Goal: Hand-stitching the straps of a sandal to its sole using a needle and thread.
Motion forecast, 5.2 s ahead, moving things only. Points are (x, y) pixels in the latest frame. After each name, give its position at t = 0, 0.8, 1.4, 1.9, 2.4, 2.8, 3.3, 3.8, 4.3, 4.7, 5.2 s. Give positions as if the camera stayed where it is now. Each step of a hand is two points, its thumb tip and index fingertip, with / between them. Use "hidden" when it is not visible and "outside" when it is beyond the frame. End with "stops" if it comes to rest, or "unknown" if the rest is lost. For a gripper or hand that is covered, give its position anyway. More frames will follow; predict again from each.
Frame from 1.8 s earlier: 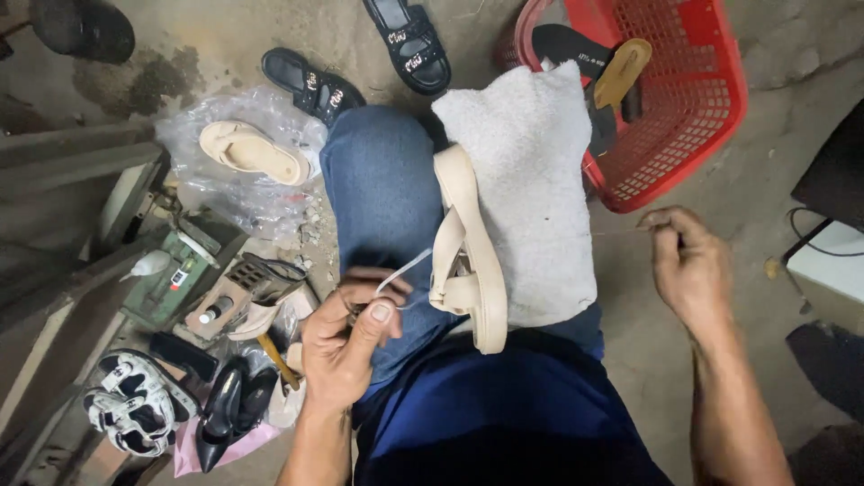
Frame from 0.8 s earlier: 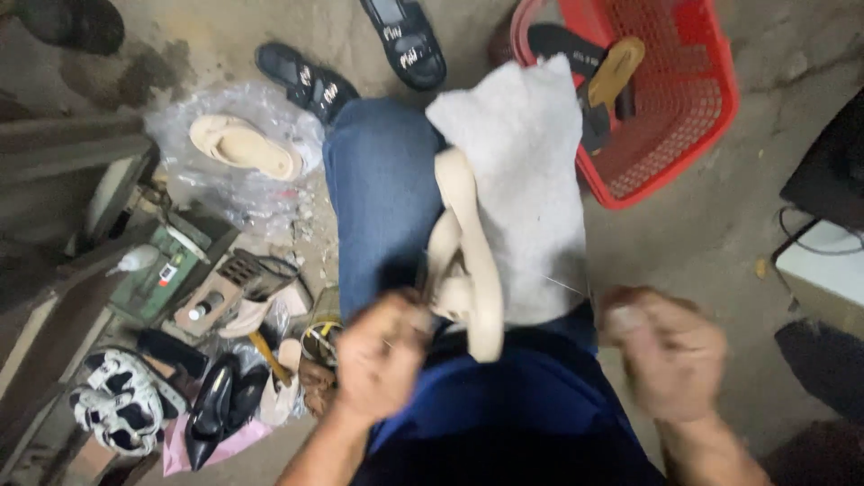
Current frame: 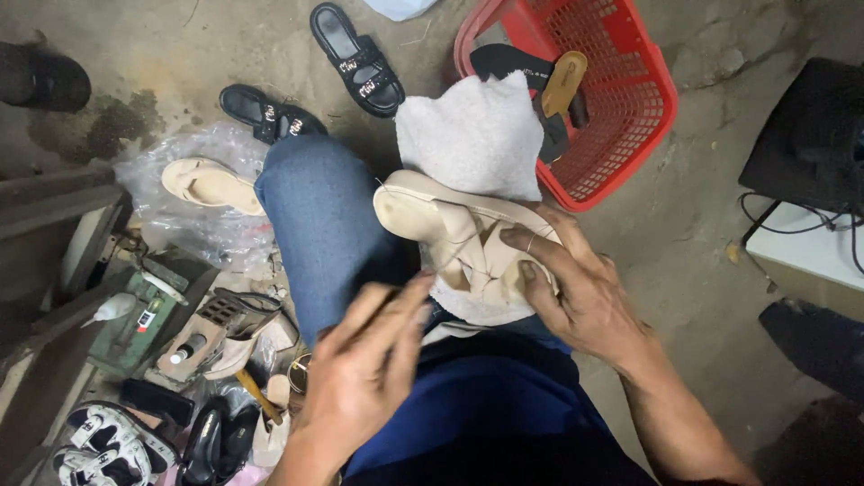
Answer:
beige platform sandal: (466, 240) (469, 235) (474, 239) (468, 249) (465, 248) (397, 285) (423, 280) (409, 226) (414, 221) (412, 226) (422, 216)
stitching awl: (412, 300) (445, 270) (443, 267) (432, 263) (429, 244) (359, 268) (389, 282) (392, 253) (367, 252) (268, 305) (309, 301)
white thread: hidden hidden hidden hidden hidden (461, 234) (478, 255) (457, 227) (455, 221) (354, 262) (368, 238)
left hand: (418, 314)/(425, 272) (444, 302)/(453, 264) (434, 309)/(453, 260) (409, 294)/(444, 254) (429, 266)/(450, 239) (364, 278)/(369, 261) (411, 316)/(400, 276) (428, 276)/(402, 245) (422, 275)/(365, 248) (313, 301)/(268, 302) (347, 286)/(342, 292)
right hand: (532, 273)/(514, 234) (530, 273)/(511, 230) (514, 282)/(521, 223) (484, 307)/(499, 237) (476, 311)/(503, 236) (557, 203)/(581, 180) (525, 294)/(503, 292) (495, 238)/(475, 227) (485, 238)/(459, 232) (491, 238)/(480, 212) (569, 336)/(572, 342)

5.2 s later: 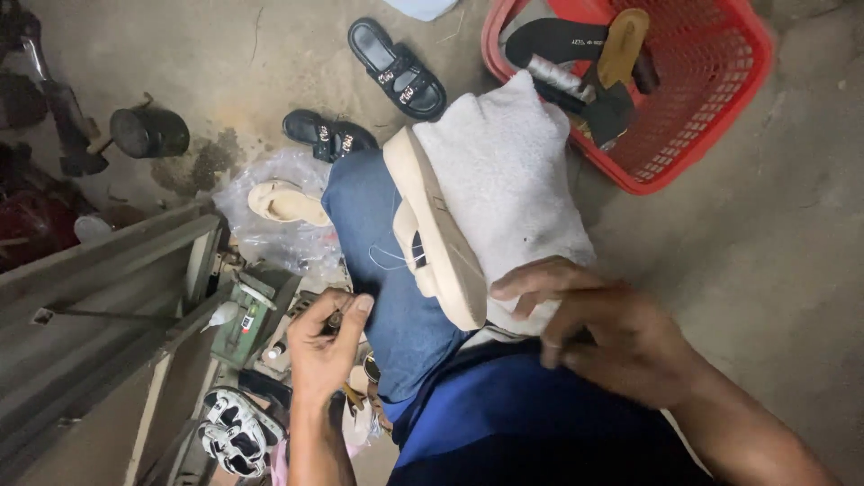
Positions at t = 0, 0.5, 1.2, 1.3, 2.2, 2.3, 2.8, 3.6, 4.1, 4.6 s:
beige platform sandal: (435, 232) (435, 234) (443, 230) (445, 231) (438, 255) (438, 255) (444, 251) (492, 231) (488, 234) (483, 234)
stitching awl: (335, 319) (402, 314) (395, 265) (405, 261) (339, 321) (355, 315) (376, 301) (482, 260) stops
white thread: (385, 258) (417, 285) (403, 223) (409, 218) (404, 297) hidden hidden hidden hidden hidden
left hand: (368, 303)/(364, 309) (423, 321)/(412, 345) (388, 244)/(405, 228) (395, 232)/(411, 225) (338, 316)/(362, 334) (355, 312)/(372, 335) (398, 315)/(399, 316) (472, 303)/(487, 254) (481, 304)/(492, 245) (476, 296)/(489, 243)
right hand: (555, 355)/(556, 361) (447, 312)/(464, 234) (452, 297)/(479, 242) (454, 297)/(481, 244) (588, 319)/(576, 305) (487, 358)/(499, 291) (469, 335)/(509, 309) (564, 266)/(556, 234) (566, 263)/(553, 228) (558, 266)/(549, 233)

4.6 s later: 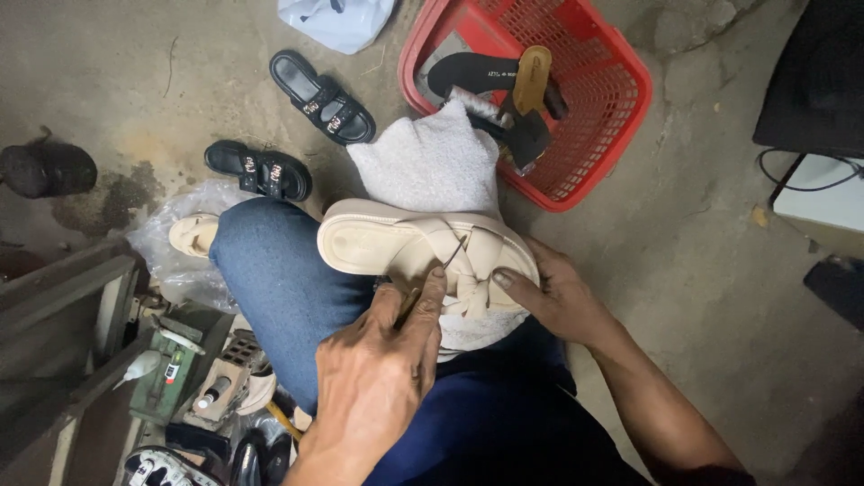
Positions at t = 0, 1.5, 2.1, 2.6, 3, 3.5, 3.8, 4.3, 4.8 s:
beige platform sandal: (429, 254) (395, 287) (361, 308) (384, 305) (393, 300) (394, 301) (391, 301) (391, 301) (408, 279)
stitching awl: (425, 283) (324, 294) (295, 303) (326, 313) (333, 311) (267, 341) (288, 336) (315, 303) (341, 332)
white thread: hidden hidden (371, 260) (407, 301) (408, 287) (328, 304) (338, 281) (355, 278) (378, 298)
left hand: (425, 321)/(433, 266) (341, 301)/(339, 279) (312, 312)/(317, 294) (357, 340)/(340, 298) (365, 333)/(348, 298) (312, 340)/(268, 341) (319, 329)/(311, 340) (345, 294)/(347, 270) (371, 327)/(363, 335)
right hand: (504, 281)/(494, 248) (391, 346)/(421, 275) (475, 208)/(490, 182) (471, 350)/(450, 345) (428, 303)/(409, 266) (437, 299)/(421, 278) (480, 350)/(470, 342) (416, 423)/(410, 318) (431, 350)/(431, 258)

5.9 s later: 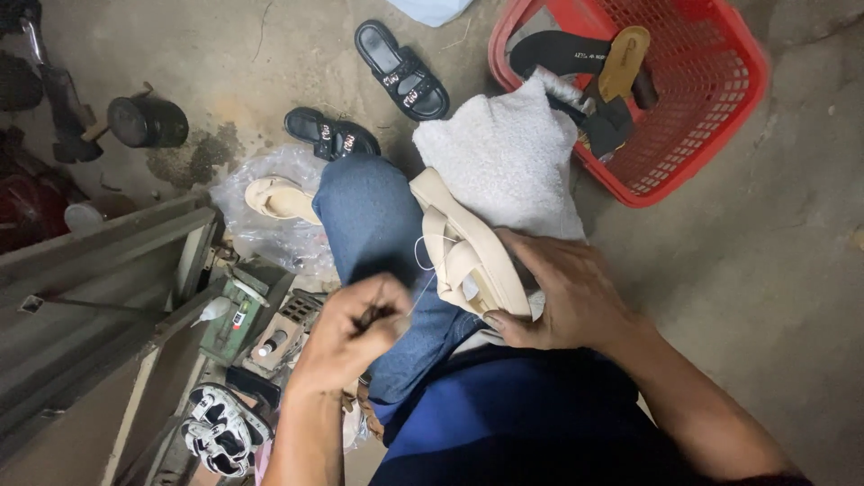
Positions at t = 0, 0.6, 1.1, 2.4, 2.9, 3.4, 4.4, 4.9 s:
beige platform sandal: (470, 251) (454, 269) (435, 263) (497, 237) (497, 234) (473, 220) (465, 244) (464, 232)
stitching awl: (375, 316) (385, 339) (334, 300) (434, 215) (439, 212) (439, 231) (416, 239) (406, 235)
white thread: (424, 259) (602, 251) (354, 206) hidden hidden hidden hidden hidden
left hand: (401, 322)/(404, 324) (392, 347)/(386, 360) (340, 334)/(331, 295) (392, 223)/(413, 219) (402, 232)/(405, 236) (423, 272)/(435, 241) (413, 256)/(446, 228) (431, 238)/(442, 217)
right hand: (493, 317)/(495, 231) (754, 202)/(729, 232) (474, 306)/(459, 257) (492, 298)/(534, 200) (490, 295)/(535, 197) (502, 264)/(516, 209) (470, 304)/(500, 233) (490, 262)/(508, 219)

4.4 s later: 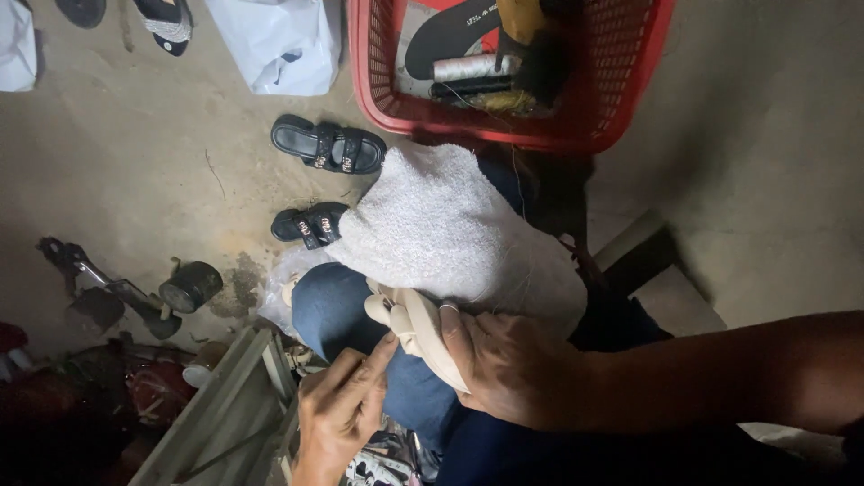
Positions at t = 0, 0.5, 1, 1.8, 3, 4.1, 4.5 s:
beige platform sandal: (421, 332) (406, 333) (412, 352) (423, 365) (387, 342) (422, 369) (418, 355)
stitching awl: (374, 356) (360, 364) (352, 378) (370, 379) (363, 378) (379, 423) (376, 407)
left hand: (383, 367)/(392, 334) (387, 347)/(383, 328) (370, 370)/(366, 353) (392, 374)/(383, 365) (382, 334)/(368, 347) (397, 412)/(373, 414) (399, 383)/(396, 377)
right hand: (457, 380)/(444, 310) (449, 342)/(438, 302) (426, 325)/(419, 299) (433, 342)/(404, 324) (438, 358)/(393, 347) (463, 336)/(431, 327) (500, 377)/(491, 376)

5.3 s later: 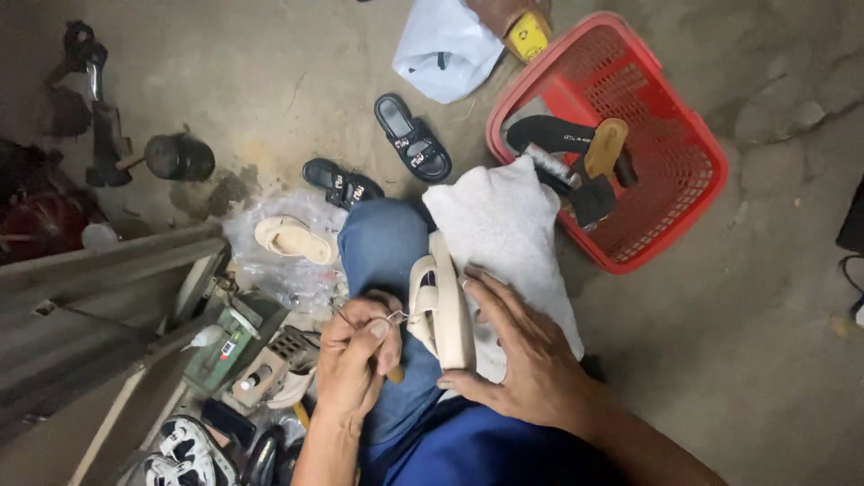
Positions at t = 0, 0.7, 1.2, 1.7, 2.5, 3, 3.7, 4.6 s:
beige platform sandal: (443, 305) (450, 312) (452, 314) (454, 295) (496, 299) (490, 305) (494, 311) (476, 293)
stitching awl: (362, 329) (392, 374) (393, 344) (429, 355) (429, 254) (442, 267) (448, 275) (444, 325)
white thread: (397, 317) (418, 343) (418, 328) hidden hidden hidden hidden hidden
left hand: (382, 328)/(385, 319) (407, 371)/(390, 351) (397, 345)/(393, 316) (440, 384)/(436, 329) (445, 270)/(468, 250) (438, 274)/(450, 264) (450, 281)/(455, 272) (437, 344)/(443, 332)
right hand: (445, 383)/(470, 278) (449, 394)/(480, 286) (534, 310)/(557, 281) (456, 358)/(447, 328) (528, 351)/(516, 330) (517, 344)/(514, 333) (512, 348)/(516, 345) (518, 346)/(515, 338)

